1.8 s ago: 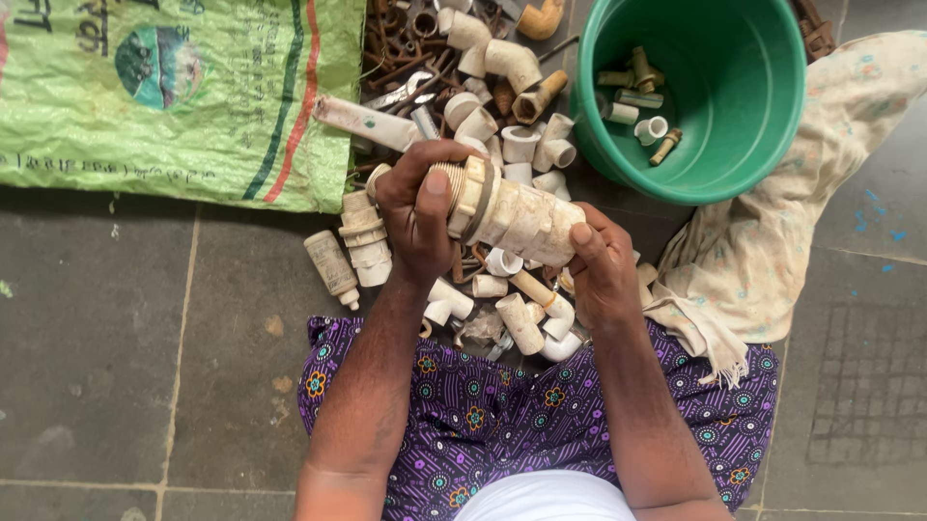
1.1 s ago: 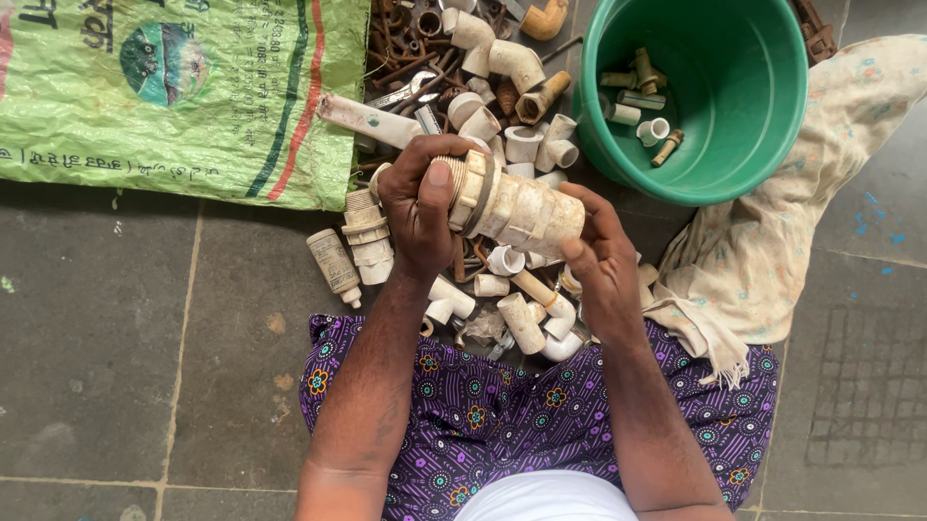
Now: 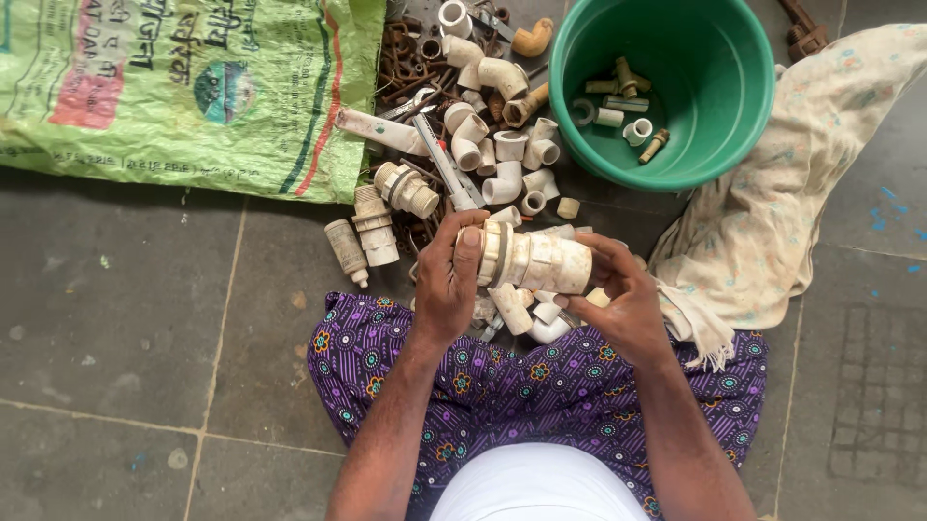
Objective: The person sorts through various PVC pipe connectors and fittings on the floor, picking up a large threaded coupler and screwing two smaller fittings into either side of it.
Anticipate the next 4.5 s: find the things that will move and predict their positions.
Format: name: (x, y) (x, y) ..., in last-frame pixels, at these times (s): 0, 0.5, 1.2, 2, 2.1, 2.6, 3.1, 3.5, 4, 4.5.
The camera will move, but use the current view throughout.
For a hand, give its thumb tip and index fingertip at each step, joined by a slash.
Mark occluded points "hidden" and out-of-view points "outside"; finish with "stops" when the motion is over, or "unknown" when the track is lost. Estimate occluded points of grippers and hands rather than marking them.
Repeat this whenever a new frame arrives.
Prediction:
large cream threaded PVC coupler: (533, 260) (538, 292) (541, 283) (561, 243) (576, 216) (663, 133) (607, 133) (613, 118) stops
left hand: (470, 233)/(486, 221) (478, 282)/(497, 256) (519, 297)/(497, 245) (511, 248)/(509, 194) (504, 220)/(511, 174) (487, 205)/(479, 200) (488, 200)/(480, 192) (506, 226)/(508, 208) (496, 225)/(499, 216) (516, 233)/(509, 207)
right hand: (558, 303)/(575, 239) (576, 343)/(587, 271) (576, 333)/(577, 275) (579, 305)/(614, 242) (608, 279)/(629, 223) (666, 164)/(710, 134) (632, 127)/(645, 110) (539, 241)/(535, 224) (554, 254)/(545, 222) (550, 253)/(548, 229)

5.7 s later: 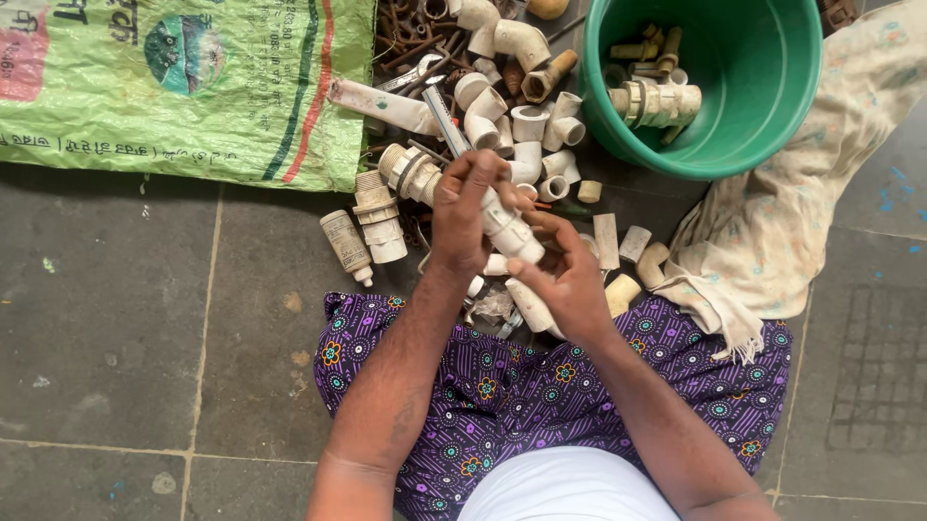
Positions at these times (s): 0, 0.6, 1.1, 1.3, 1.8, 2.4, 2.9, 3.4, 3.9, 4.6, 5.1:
white female-threaded PVC adapter: (494, 214) (534, 195) (535, 209) (538, 210) (537, 215) (534, 207) (503, 154) (498, 147) (493, 141) (519, 179) (598, 302)
white PVC adapter with brass male thread: (520, 243) (577, 220) (575, 231) (577, 237) (581, 238) (583, 227) (558, 152) (553, 142) (550, 138) (574, 183) (663, 295)
left hand: (486, 159)/(503, 169) (524, 200)/(537, 161) (533, 192)/(527, 192) (543, 215)/(547, 193) (537, 208)/(533, 207) (533, 213)/(539, 188) (495, 163)/(497, 140) (505, 165)/(498, 125) (494, 146)/(493, 124) (521, 180)/(511, 148) (609, 306)/(581, 245)
right hand: (509, 264)/(527, 214) (587, 214)/(565, 201) (576, 238)/(575, 209) (573, 243)/(575, 214) (589, 242)/(576, 219) (590, 232)/(582, 196) (557, 176)/(563, 130) (551, 157)/(560, 108) (537, 143)/(544, 102) (564, 186)/(555, 155) (648, 295)/(628, 242)

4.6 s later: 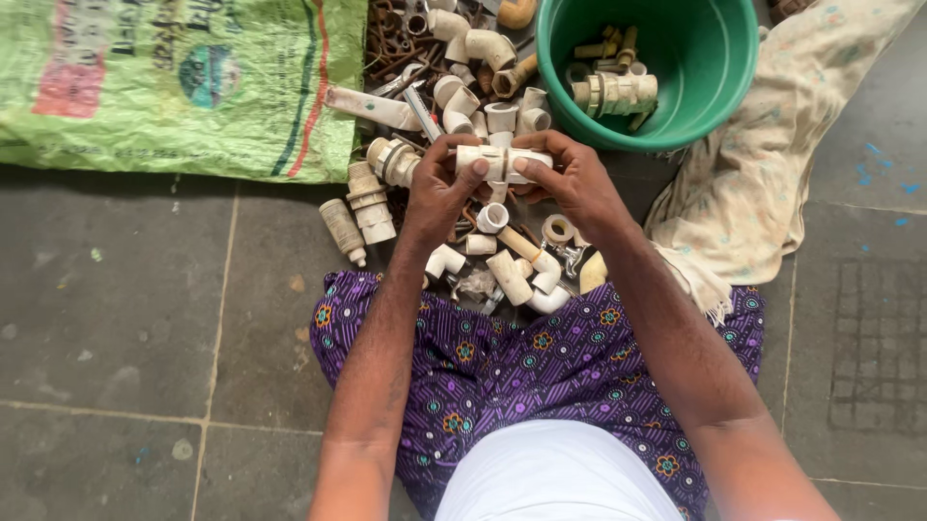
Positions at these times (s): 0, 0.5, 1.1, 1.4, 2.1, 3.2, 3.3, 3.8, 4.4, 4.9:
white female-threaded PVC adapter: (481, 162) (523, 222) (548, 286) (568, 307) (575, 298) (652, 376) (649, 370) (636, 367) (652, 378) (660, 348)
white PVC adapter with brass male thread: (529, 165) (584, 224) (616, 293) (639, 315) (653, 307) (756, 379) (753, 372) (743, 369) (764, 378) (771, 348)
left hand: (483, 163)/(479, 145) (539, 237)/(519, 196) (576, 320)/(557, 265) (596, 341)/(589, 284) (603, 345)/(586, 275) (706, 469)/(685, 358) (709, 468)/(693, 372) (669, 415)/(659, 324) (666, 406)/(703, 381) (662, 365)/(710, 344)
right hand: (520, 167)/(515, 147) (571, 226)/(559, 192) (611, 286)/(585, 239) (644, 305)/(609, 255) (666, 306)/(610, 246) (697, 378)/(715, 307) (697, 370)/(714, 297) (697, 393)/(728, 325) (765, 398)/(736, 311) (754, 383)/(720, 282)

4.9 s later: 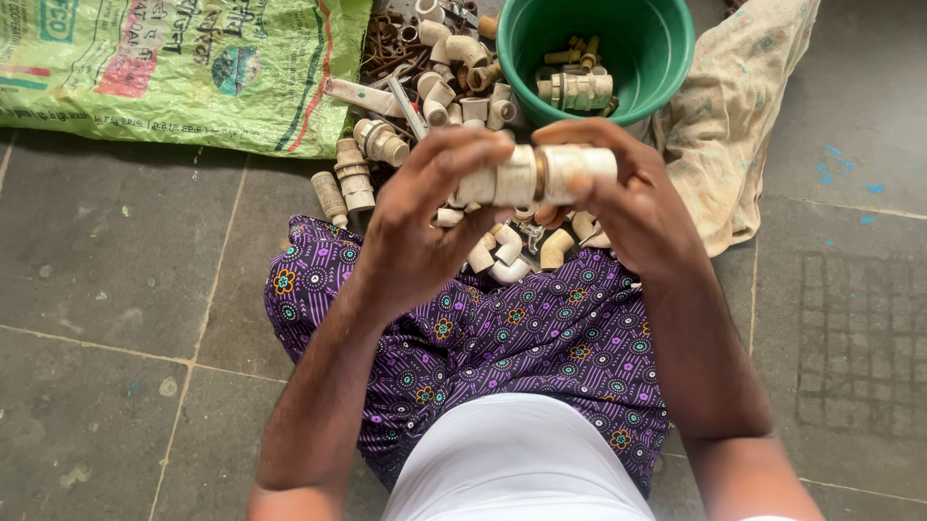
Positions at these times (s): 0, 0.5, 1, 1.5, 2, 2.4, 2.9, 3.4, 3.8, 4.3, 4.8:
white female-threaded PVC adapter: (498, 177) (498, 120) (499, 112) (490, 123) (499, 132) (485, 134) (501, 167) (440, 156) (462, 202) (507, 230) (509, 240)
white PVC adapter with brass male thread: (578, 174) (589, 116) (585, 108) (570, 120) (581, 132) (567, 136) (585, 155) (613, 136) (640, 160) (635, 198) (621, 235)
left hand: (516, 207)/(511, 149) (514, 163)/(504, 99) (516, 148)/(514, 83) (507, 157)/(503, 92) (513, 166)/(508, 102) (489, 129)/(484, 119) (491, 158)/(500, 147) (398, 153)/(438, 130) (432, 210)/(458, 168) (503, 257)/(506, 205) (498, 255)/(506, 205)
right hand: (564, 195)/(545, 137) (596, 124)/(571, 73) (577, 114)/(554, 68) (571, 109)/(539, 82) (555, 149)/(543, 93) (531, 176)/(532, 109) (548, 194)/(550, 125) (588, 159)/(596, 106) (635, 169)/(638, 125) (621, 214)/(628, 166) (602, 263)/(617, 206)

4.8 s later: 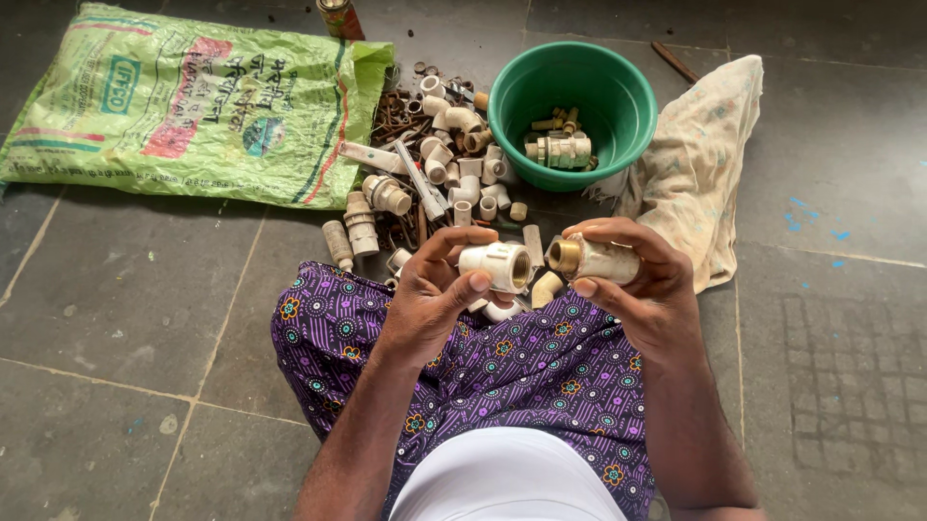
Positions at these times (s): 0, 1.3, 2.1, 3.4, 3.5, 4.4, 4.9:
white PVC adapter with brass male thread: (595, 259) (592, 270) (580, 277) (560, 275) (561, 273) (549, 275) (557, 273)
left hand: (484, 278)/(493, 237) (451, 263)/(480, 237) (478, 281)/(482, 237) (489, 277)/(485, 225) (484, 277)/(482, 226) (472, 244)/(482, 215) (480, 266)/(481, 202)
right hand: (580, 286)/(589, 234) (577, 300)/(582, 244) (565, 314)/(572, 256) (557, 285)/(549, 254) (556, 284)/(550, 253) (533, 295)/(541, 250) (559, 277)/(547, 249)

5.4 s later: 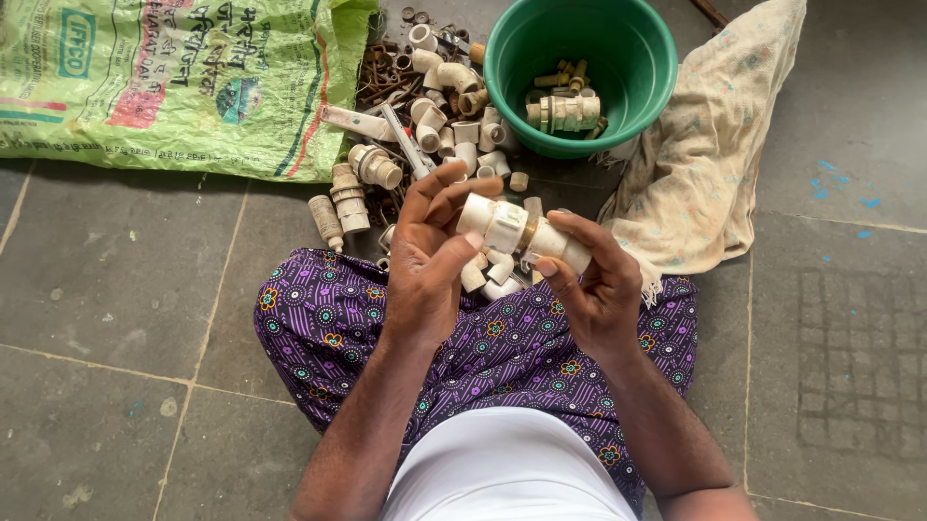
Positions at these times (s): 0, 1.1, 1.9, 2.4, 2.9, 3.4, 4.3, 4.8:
white female-threaded PVC adapter: (492, 221) (480, 216) (472, 216) (467, 218) (471, 227) (467, 232) (442, 235) (446, 231)
white PVC adapter with brass male thread: (558, 247) (547, 241) (541, 238) (537, 240) (543, 246) (538, 247) (505, 252) (513, 248)
left hand: (483, 233)/(460, 171) (478, 215)/(476, 178) (468, 228)/(458, 176) (463, 233)/(454, 182) (467, 247)/(455, 186) (470, 247)/(452, 200) (441, 250)/(426, 196) (446, 249)/(431, 186)
right hand: (543, 263)/(555, 221) (530, 270)/(556, 216) (551, 266)/(574, 218) (558, 267)/(583, 206) (553, 275)/(570, 224) (548, 294)/(572, 234) (507, 290)/(515, 241) (525, 283)/(540, 236)

